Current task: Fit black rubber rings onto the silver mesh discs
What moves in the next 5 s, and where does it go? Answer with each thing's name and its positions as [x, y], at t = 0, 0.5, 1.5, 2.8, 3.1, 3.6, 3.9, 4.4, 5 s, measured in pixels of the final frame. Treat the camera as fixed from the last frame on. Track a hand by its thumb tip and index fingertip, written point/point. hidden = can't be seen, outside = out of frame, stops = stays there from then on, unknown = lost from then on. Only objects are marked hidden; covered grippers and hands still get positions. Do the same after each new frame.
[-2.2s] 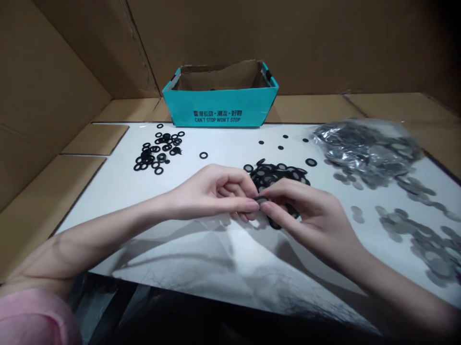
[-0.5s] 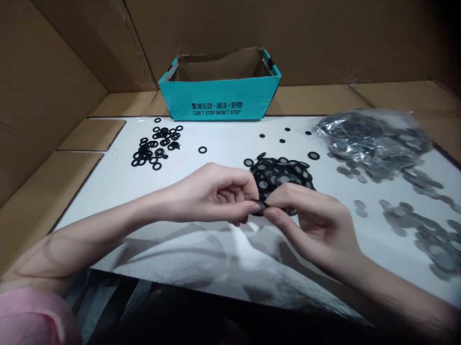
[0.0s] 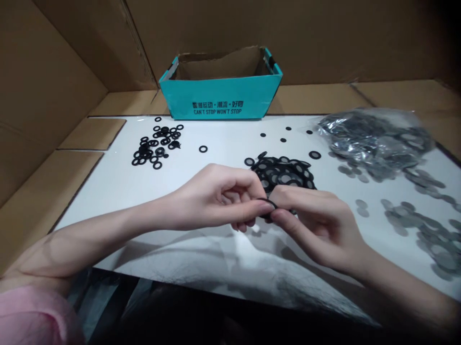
black rubber ring: [267, 208] [256, 210] [261, 208] [265, 199] [275, 196] [273, 198] [270, 191] [262, 197] [271, 198]
silver mesh disc: [267, 208] [257, 212] [261, 210] [265, 201] [275, 196] [273, 198] [270, 192] [262, 199] [271, 198]
left hand: [275, 218]/[263, 215] [259, 219]/[253, 219] [267, 220]/[257, 215] [274, 211]/[264, 206] [284, 217]/[271, 203] [280, 218]/[277, 202] [274, 204]/[273, 192] [271, 205]/[262, 199] [281, 219]/[269, 199]
right hand: [268, 209]/[276, 230] [264, 211]/[271, 229] [268, 210]/[267, 225] [273, 201]/[270, 212] [279, 194]/[273, 203] [273, 195]/[272, 214] [274, 195]/[270, 207] [270, 200]/[267, 211] [271, 195]/[269, 214]

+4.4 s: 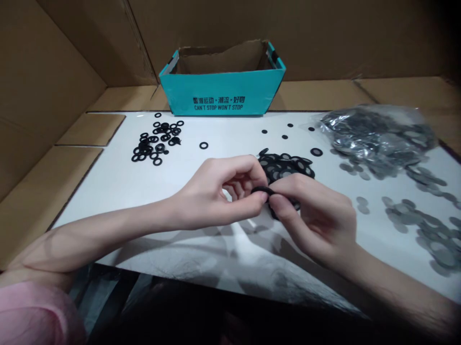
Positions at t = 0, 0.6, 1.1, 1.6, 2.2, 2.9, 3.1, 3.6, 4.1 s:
black rubber ring: [263, 194] [272, 194] [268, 194] [267, 191] [267, 197] [267, 195] [272, 200] [279, 186] [286, 172]
silver mesh disc: [263, 196] [272, 194] [269, 192] [267, 191] [267, 198] [267, 195] [270, 191] [278, 182] [286, 172]
left hand: [272, 201]/[263, 194] [283, 215]/[270, 195] [273, 204]/[269, 192] [273, 203]/[273, 188] [267, 194]/[274, 194] [269, 203]/[269, 192] [271, 211]/[270, 189] [173, 115]/[173, 118] [164, 130]/[165, 126]
right hand: [272, 196]/[268, 207] [273, 190]/[271, 210] [260, 201]/[266, 193] [264, 198]/[261, 187] [269, 200]/[257, 185] [268, 196]/[254, 186] [268, 197]/[252, 188] [292, 179]/[277, 164] [349, 180]/[341, 167]

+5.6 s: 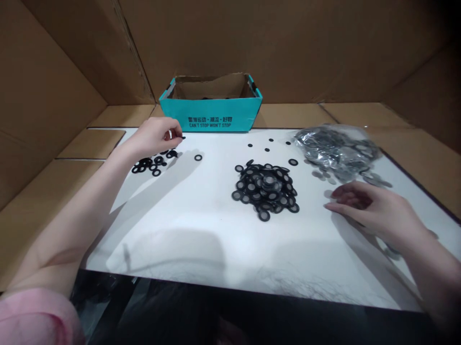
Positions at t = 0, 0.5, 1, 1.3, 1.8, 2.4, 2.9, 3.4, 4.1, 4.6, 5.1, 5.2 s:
solid black rubber disc: [181, 138] [197, 149] [168, 140] [209, 159] [227, 173] [231, 167] [230, 169] [236, 173] [240, 175] [248, 182] [267, 140] [274, 126]
silver mesh disc: hidden [344, 184] [317, 175] [269, 183] [238, 180] [240, 175] [239, 176] [244, 177] [250, 177] [259, 187] [333, 144] [329, 145]
left hand: [181, 140]/[179, 140] [194, 149]/[193, 147] [170, 145]/[169, 139] [211, 168]/[210, 165] [234, 187]/[230, 181] [244, 182]/[236, 174] [237, 179]/[230, 176] [242, 183]/[236, 182] [242, 185]/[239, 182] [244, 189]/[248, 190] [255, 142]/[257, 136] [251, 145]/[251, 141]
right hand: [322, 203]/[334, 197] [339, 185]/[352, 178] [314, 179]/[322, 172] [271, 185]/[272, 184] [246, 180]/[236, 180] [245, 175]/[238, 175] [243, 179]/[240, 177] [248, 176]/[246, 181] [251, 178]/[253, 177] [273, 185]/[258, 192] [327, 145]/[339, 138] [321, 147]/[333, 139]

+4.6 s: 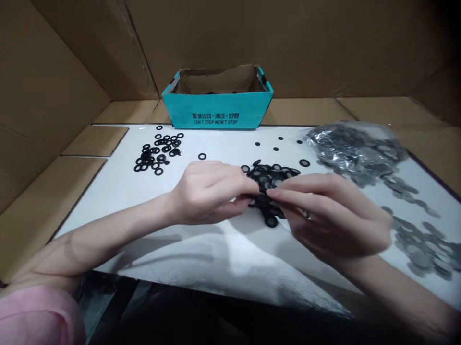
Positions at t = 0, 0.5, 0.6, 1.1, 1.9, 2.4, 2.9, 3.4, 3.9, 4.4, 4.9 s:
solid black rubber disc: [259, 196] [276, 139] [286, 124] [298, 105] stops
silver mesh disc: [268, 193] [357, 146] [352, 146] [332, 151] [330, 154] [261, 193] [266, 194] [263, 198] [264, 207] [259, 210] [265, 202]
black rubber ring: hidden hidden hidden hidden hidden [250, 184] [262, 195] [263, 199] [265, 206] [259, 209] [266, 201]
left hand: [250, 195]/[255, 196] [263, 140]/[266, 134] [259, 143]/[259, 139] [177, 145]/[173, 142] [161, 145]/[158, 143] [251, 187]/[246, 184] [264, 204]/[257, 195] [268, 205]/[260, 199] [274, 219]/[259, 209] [264, 222]/[253, 215] [273, 208]/[264, 209]
right hand: [284, 191]/[266, 199] [349, 146]/[366, 138] [341, 148]/[358, 139] [327, 154]/[338, 145] [327, 152]/[338, 139] [267, 195]/[270, 200] [269, 196]/[274, 200] [263, 198]/[267, 210] [267, 206]/[268, 222] [262, 209]/[265, 225] [270, 205]/[274, 219]

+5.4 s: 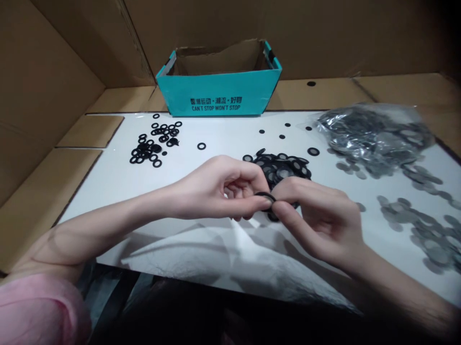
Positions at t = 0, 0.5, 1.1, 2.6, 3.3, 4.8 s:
silver mesh disc: [264, 200] [262, 205] [265, 202] [267, 191] [271, 194] [287, 171]
black rubber ring: [264, 198] [262, 203] [265, 200] [267, 190] [270, 194] [287, 171]
left hand: [275, 214]/[264, 206] [268, 212]/[257, 213] [274, 215]/[260, 211] [270, 204]/[268, 195] [273, 206]/[278, 192] [162, 140]/[158, 136]
right hand: [272, 204]/[276, 218] [265, 207]/[279, 230] [269, 203]/[278, 226] [273, 193]/[275, 213] [275, 191]/[275, 216] [286, 180]/[280, 155]

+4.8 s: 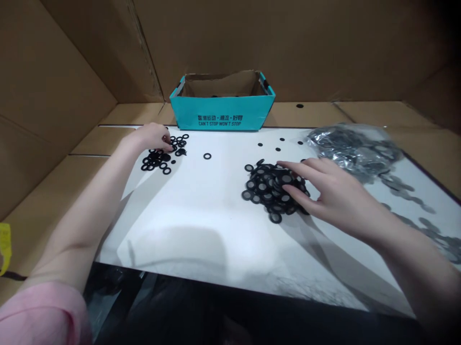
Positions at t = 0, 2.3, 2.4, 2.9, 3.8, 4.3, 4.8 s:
black rubber ring: hidden [201, 149] [210, 153] [251, 185] [264, 189] [265, 197] [271, 202]
silver mesh disc: hidden [375, 183] [351, 181] [264, 181] [265, 187] [265, 197] [270, 202]
left hand: [172, 149]/[167, 146] [204, 153]/[199, 152] [213, 157]/[208, 158] [249, 193]/[245, 186] [269, 193]/[261, 192] [269, 199]/[259, 201] [271, 209]/[263, 208]
right hand: [286, 185]/[278, 164] [367, 187]/[368, 183] [353, 184]/[352, 181] [262, 180]/[269, 179] [262, 192]/[269, 207] [265, 202]/[268, 216] [265, 209]/[268, 219]

